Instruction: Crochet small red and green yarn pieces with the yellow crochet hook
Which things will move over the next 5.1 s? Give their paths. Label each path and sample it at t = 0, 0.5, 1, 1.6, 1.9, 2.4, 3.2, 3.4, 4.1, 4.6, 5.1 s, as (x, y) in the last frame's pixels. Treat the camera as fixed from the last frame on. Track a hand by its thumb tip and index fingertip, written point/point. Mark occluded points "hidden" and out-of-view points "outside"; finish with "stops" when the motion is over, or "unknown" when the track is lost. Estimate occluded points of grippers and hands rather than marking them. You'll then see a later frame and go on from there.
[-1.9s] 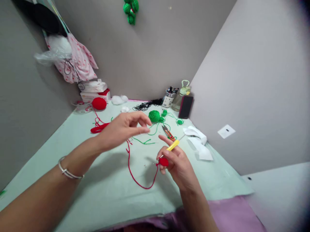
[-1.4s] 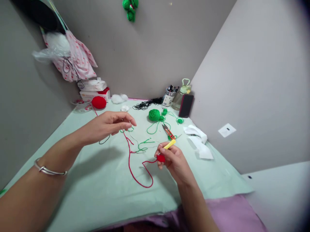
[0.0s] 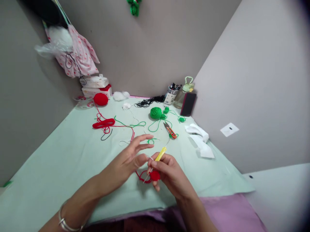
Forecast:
yellow crochet hook: (160, 155) (163, 155) (178, 173) (180, 179) (178, 170) (174, 204) (177, 180) (179, 173) (169, 194) (180, 165) (179, 165)
small red crochet piece: (155, 175) (155, 175) (153, 165) (154, 171) (156, 167) (155, 169) (153, 172) (155, 169) (154, 175) (152, 166) (154, 168)
white yarn strand: (150, 158) (151, 151) (146, 148) (149, 153) (148, 152) (149, 152) (144, 152) (145, 152) (147, 152) (145, 152) (149, 154)
left hand: (149, 150)/(155, 137) (153, 151)/(157, 152) (155, 155)/(153, 143) (158, 161)/(157, 149) (159, 161)/(157, 146) (157, 171)/(156, 147) (156, 163)/(153, 145) (159, 167)/(154, 144) (157, 162)/(154, 145) (155, 160)/(154, 145) (158, 167)/(157, 150)
right hand: (150, 161)/(149, 163) (152, 161)/(151, 164) (157, 162)/(152, 159) (161, 167)/(155, 165) (159, 161)/(156, 160) (159, 175)/(155, 168) (156, 168)/(154, 164) (159, 166)/(157, 163) (158, 168)/(151, 163) (163, 160)/(158, 160) (162, 162)/(158, 161)

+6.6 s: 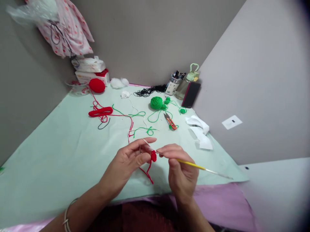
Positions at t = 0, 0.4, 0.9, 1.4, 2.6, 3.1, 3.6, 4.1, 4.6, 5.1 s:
yellow crochet hook: (190, 164) (187, 159) (187, 152) (187, 160) (186, 161) (178, 184) (188, 169) (182, 164) (186, 159) (184, 157)
small red crochet piece: (154, 156) (154, 155) (157, 161) (153, 166) (156, 155) (153, 155) (150, 157) (155, 158) (147, 153) (150, 155)
left hand: (153, 153)/(155, 139) (158, 157)/(159, 142) (152, 154)/(157, 144) (155, 155)/(161, 147) (150, 150)/(152, 141) (155, 150)/(152, 136) (154, 153)/(155, 138) (157, 156)/(159, 143) (151, 150)/(154, 139) (156, 155)/(154, 137)
right hand: (170, 158)/(163, 157) (169, 156)/(163, 156) (172, 153)/(166, 156) (168, 160)/(159, 165) (166, 154)/(158, 156) (158, 162)/(154, 155) (166, 160)/(160, 157) (163, 155)/(156, 153) (169, 152)/(163, 150) (166, 152)/(161, 152)

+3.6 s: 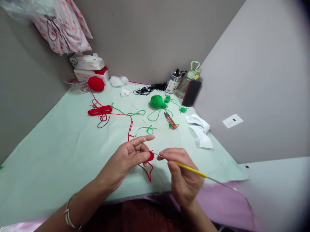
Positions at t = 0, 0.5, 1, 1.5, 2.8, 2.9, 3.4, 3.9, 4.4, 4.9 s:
yellow crochet hook: (188, 168) (182, 163) (186, 158) (184, 157) (182, 174) (190, 162) (184, 151) (188, 162) (190, 162) (183, 187)
small red crochet piece: (150, 156) (155, 157) (147, 152) (150, 155) (147, 154) (148, 155) (160, 160) (155, 165) (155, 164) (154, 161)
white yarn strand: (145, 140) (148, 144) (145, 141) (145, 141) (143, 141) (143, 142) (150, 146) (148, 146) (146, 146) (146, 141)
left hand: (154, 152)/(154, 137) (157, 155)/(159, 142) (151, 149)/(154, 138) (155, 155)/(154, 135) (151, 149)/(154, 138) (151, 149)/(152, 137) (157, 161)/(160, 142) (154, 159)/(161, 146) (152, 159)/(156, 146) (157, 159)/(154, 137)
right hand: (166, 159)/(160, 156) (162, 154)/(156, 152) (169, 151)/(163, 149) (166, 152)/(161, 152) (163, 161)/(155, 156) (170, 155)/(163, 155) (173, 151)/(165, 153) (169, 160)/(161, 161) (171, 160)/(164, 160) (160, 165)/(152, 159)

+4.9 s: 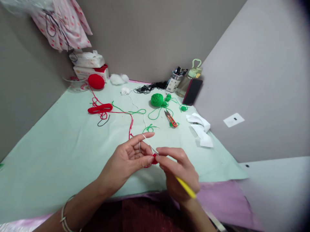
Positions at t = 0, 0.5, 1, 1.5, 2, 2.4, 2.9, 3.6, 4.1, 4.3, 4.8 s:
yellow crochet hook: (184, 185) (192, 163) (185, 160) (193, 154) (195, 169) (194, 171) (191, 194) (192, 193) (188, 198) (184, 196) (169, 192)
small red crochet piece: (155, 159) (147, 155) (156, 161) (153, 159) (153, 159) (152, 159) (152, 157) (150, 161) (148, 161) (152, 154) (155, 157)
white yarn strand: (146, 139) (145, 140) (150, 145) (148, 144) (147, 143) (147, 143) (147, 141) (146, 143) (144, 144) (145, 144) (148, 142)
left hand: (157, 156)/(155, 135) (150, 149)/(155, 136) (159, 158)/(160, 142) (155, 154)/(159, 140) (156, 155)/(158, 140) (155, 155)/(157, 140) (153, 149)/(158, 138) (154, 154)/(158, 142) (144, 149)/(159, 141) (147, 153)/(156, 143) (158, 156)/(158, 138)
right hand: (160, 163)/(153, 157) (172, 157)/(166, 155) (167, 156)/(161, 155) (177, 154)/(169, 155) (172, 163)/(165, 162) (171, 163)/(163, 160) (164, 170)/(160, 166) (164, 172)/(154, 170) (162, 174)/(151, 171) (165, 167)/(153, 164) (158, 165)/(150, 158)

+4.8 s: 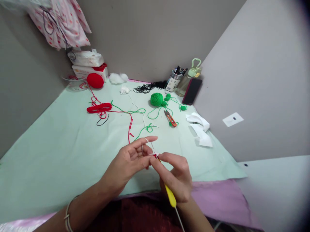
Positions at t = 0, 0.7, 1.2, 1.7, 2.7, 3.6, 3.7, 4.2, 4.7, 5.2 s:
yellow crochet hook: (169, 192) (183, 159) (186, 164) (183, 159) (192, 176) (184, 196) (182, 199) (167, 196) (195, 160) (168, 185)
left hand: (158, 155)/(158, 138) (157, 155)/(158, 139) (156, 149)/(157, 136) (162, 156)/(161, 140) (155, 154)/(156, 141) (150, 150)/(153, 140) (154, 153)/(156, 141) (159, 157)/(161, 142) (156, 159)/(157, 139) (159, 153)/(157, 138)
right hand: (157, 164)/(150, 158) (165, 153)/(158, 153) (164, 155)/(158, 150) (165, 153)/(159, 153) (169, 165)/(161, 159) (162, 168)/(152, 164) (163, 170)/(152, 166) (156, 167)/(146, 166) (179, 159)/(170, 159) (157, 160)/(152, 153)

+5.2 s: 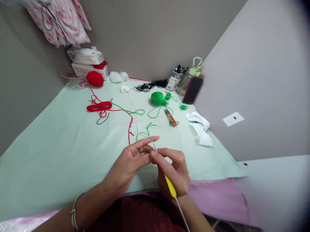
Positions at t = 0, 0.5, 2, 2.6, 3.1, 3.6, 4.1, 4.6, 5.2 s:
yellow crochet hook: (169, 184) (193, 155) (191, 179) (194, 172) (170, 189) (184, 164) (193, 155) (187, 149) (194, 159)
small red crochet piece: (152, 158) (150, 155) (153, 156) (155, 162) (155, 155) (157, 158) (148, 152) (152, 155) (151, 154)
left hand: (159, 152)/(158, 137) (154, 148)/(156, 138) (154, 152)/(156, 140) (150, 147)/(157, 140) (157, 154)/(156, 134) (159, 155)/(159, 139) (152, 146)/(154, 139) (155, 150)/(156, 138) (154, 153)/(155, 137)
right hand: (157, 158)/(152, 152) (177, 151)/(171, 150) (168, 166)/(159, 159) (171, 167)/(161, 164) (161, 166)/(153, 158) (165, 155)/(158, 153) (175, 150)/(168, 150) (173, 147)/(166, 149) (175, 156)/(166, 155)

